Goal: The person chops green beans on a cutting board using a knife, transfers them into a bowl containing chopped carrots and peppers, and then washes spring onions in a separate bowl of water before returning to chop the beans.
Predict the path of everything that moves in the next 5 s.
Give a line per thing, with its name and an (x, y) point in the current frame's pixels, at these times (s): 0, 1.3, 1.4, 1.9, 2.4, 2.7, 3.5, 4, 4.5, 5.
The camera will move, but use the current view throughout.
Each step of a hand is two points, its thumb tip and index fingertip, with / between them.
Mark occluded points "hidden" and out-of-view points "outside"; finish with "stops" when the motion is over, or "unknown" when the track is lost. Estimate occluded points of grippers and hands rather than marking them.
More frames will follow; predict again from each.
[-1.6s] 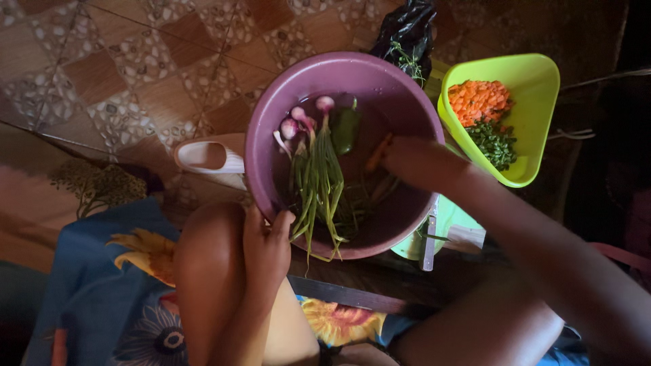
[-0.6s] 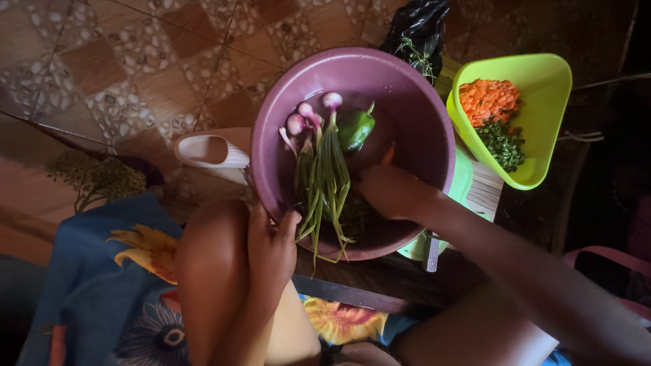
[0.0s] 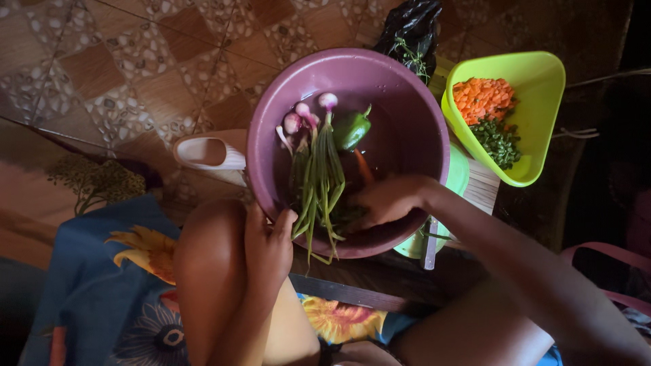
handful of green beans: (348, 216) (413, 111) (424, 111) (439, 175) (431, 212) (429, 216) (423, 225) (423, 225) (423, 225) hidden
left hand: (290, 211)/(283, 206) (289, 212)/(285, 205) (286, 211)/(283, 205) (281, 208)/(278, 199) (280, 208)/(277, 200) (286, 206)/(281, 206) (291, 205)/(283, 207) (294, 205)/(285, 201) (288, 204)/(282, 195) (288, 203)/(262, 188)
right hand: (353, 233)/(349, 209) (395, 129)/(383, 115) (430, 128)/(415, 111) (450, 187)/(446, 184) (431, 209)/(430, 201) (423, 215)/(430, 194) (459, 204)/(472, 174) (462, 198)/(470, 166) (48, 80)/(24, 50) (396, 167)/(372, 163)

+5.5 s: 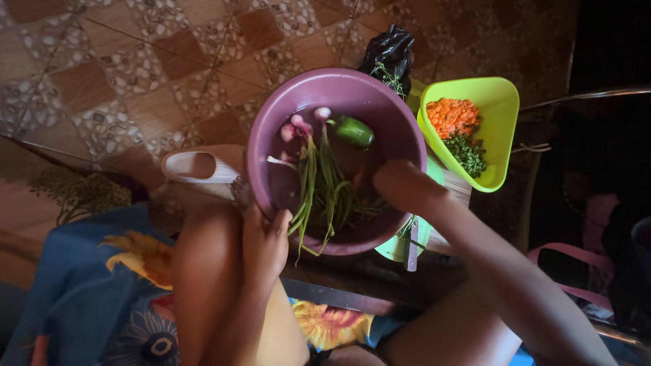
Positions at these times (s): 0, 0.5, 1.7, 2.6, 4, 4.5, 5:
bunch of spring onions: (319, 173) (319, 173) (376, 130) (338, 145) (342, 160) (336, 160) (334, 202)
left hand: (286, 211)/(279, 206) (286, 212)/(282, 209) (292, 213)/(284, 207) (292, 212)/(285, 202) (289, 213)/(283, 210) (294, 216)/(285, 211) (295, 208)/(292, 196)
right hand: (392, 187)/(393, 190) (424, 178)/(409, 167) (356, 140)/(354, 130) (343, 184)/(331, 161) (431, 197)/(430, 185) (327, 180)/(322, 136) (343, 230)/(319, 209)

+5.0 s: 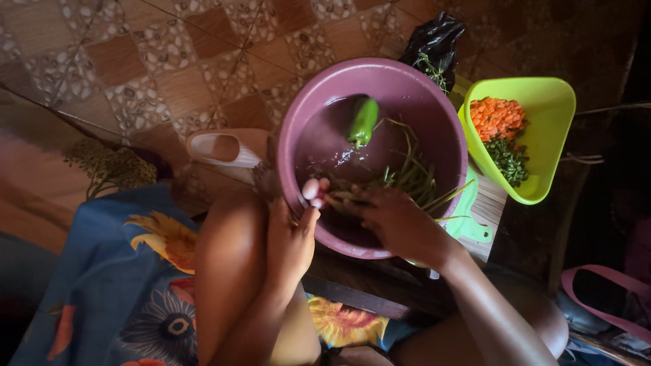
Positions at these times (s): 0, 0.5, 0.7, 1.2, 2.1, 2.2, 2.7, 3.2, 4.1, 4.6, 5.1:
bunch of spring onions: (361, 198) (366, 193) (366, 193) (366, 193) (366, 193) (366, 193) (366, 193) (366, 193) (366, 193) (366, 193) (354, 167)
handful of green beans: hidden hidden hidden hidden (388, 120) (394, 111) (466, 70) (495, 212) hidden hidden hidden
left hand: (318, 200)/(315, 188) (317, 201)/(311, 198) (318, 204)/(313, 202) (314, 207)/(309, 204) (314, 206)/(308, 200) (314, 205)/(308, 202) (312, 202)/(309, 178) (309, 205)/(302, 196) (312, 205)/(303, 199) (314, 205)/(306, 204) (317, 206)/(309, 204)
right hand: (364, 227)/(341, 203) (335, 191)/(338, 169) (331, 173)/(330, 170) (338, 160)/(339, 159) (383, 119)/(380, 131) (391, 111)/(386, 124) (472, 68)/(454, 73) (499, 201)/(496, 193) (400, 119)/(400, 124) (356, 190)/(364, 158) (351, 197)/(347, 152)

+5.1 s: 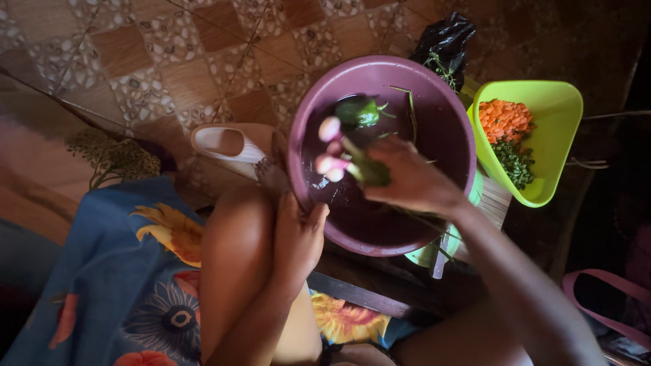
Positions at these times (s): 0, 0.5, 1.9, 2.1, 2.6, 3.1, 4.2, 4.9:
bunch of spring onions: (366, 168) (414, 125) (348, 184) stops
single small spring onion: hidden hidden (386, 165) (386, 165) (386, 162) (355, 139) stops
right hand: (358, 198)/(356, 153) (403, 149)/(387, 121) (385, 149)/(382, 148) (404, 137)/(390, 141) (401, 159)/(401, 156) (372, 134)/(357, 124) (400, 125)/(383, 111) (428, 161)/(420, 162)

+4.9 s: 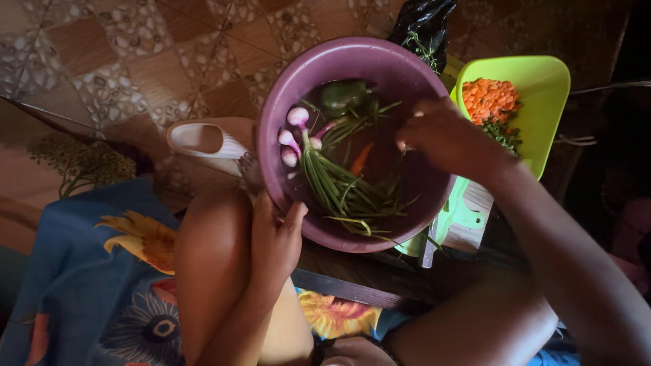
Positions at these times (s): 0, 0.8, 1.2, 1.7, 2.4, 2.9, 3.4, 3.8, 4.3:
purple plastic basin: (357, 144) (356, 143) (356, 144) (329, 117) (249, 49) (266, 87) (271, 73) (264, 75) (264, 75)
left hand: (300, 205)/(294, 192) (301, 202)/(294, 194) (299, 202)/(293, 192) (280, 192)/(270, 170) (339, 71)/(318, 25) (373, 117)/(371, 74) (413, 131)/(405, 107) (389, 97)/(397, 69) (409, 137)/(407, 129)
right hand: (411, 147)/(403, 149) (412, 167)/(413, 170) (421, 155)/(412, 129) (389, 176)/(383, 166) (298, 138)/(299, 134) (293, 128)/(292, 126) (288, 127)/(286, 126) (277, 150)/(271, 145) (432, 230)/(425, 215)

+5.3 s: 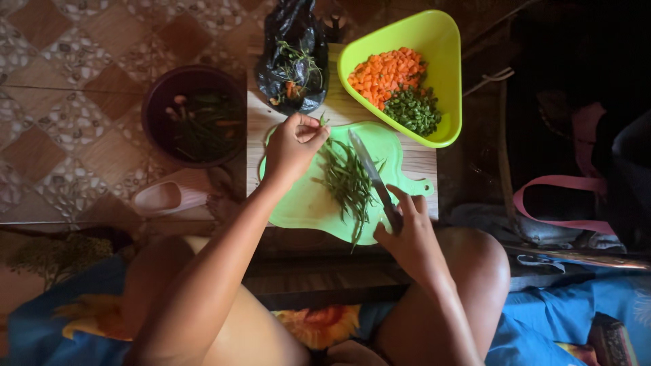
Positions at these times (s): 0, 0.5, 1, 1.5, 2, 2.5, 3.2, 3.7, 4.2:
kitchen knife: (378, 185) (384, 197) (386, 164) (381, 169) (369, 163) (379, 163) (360, 140) (360, 145) (362, 121)
single green bean: (323, 123) (328, 112) (331, 127) (349, 145) (350, 161) (331, 157) (341, 151) (346, 151) (322, 126)
left hand: (328, 128)/(318, 127) (329, 121)/(328, 111) (336, 132)/(333, 125) (352, 150)/(349, 147) (345, 148)/(338, 148) (328, 159)/(321, 157) (342, 151)/(346, 143) (346, 158)/(346, 149) (326, 131)/(325, 128)
right hand: (379, 227)/(390, 186) (400, 232)/(388, 209) (397, 182)/(400, 185) (386, 187)/(383, 187) (375, 180)/(377, 172) (387, 180)/(388, 170) (350, 152)/(359, 161) (359, 150)/(355, 163) (357, 139)/(360, 143)

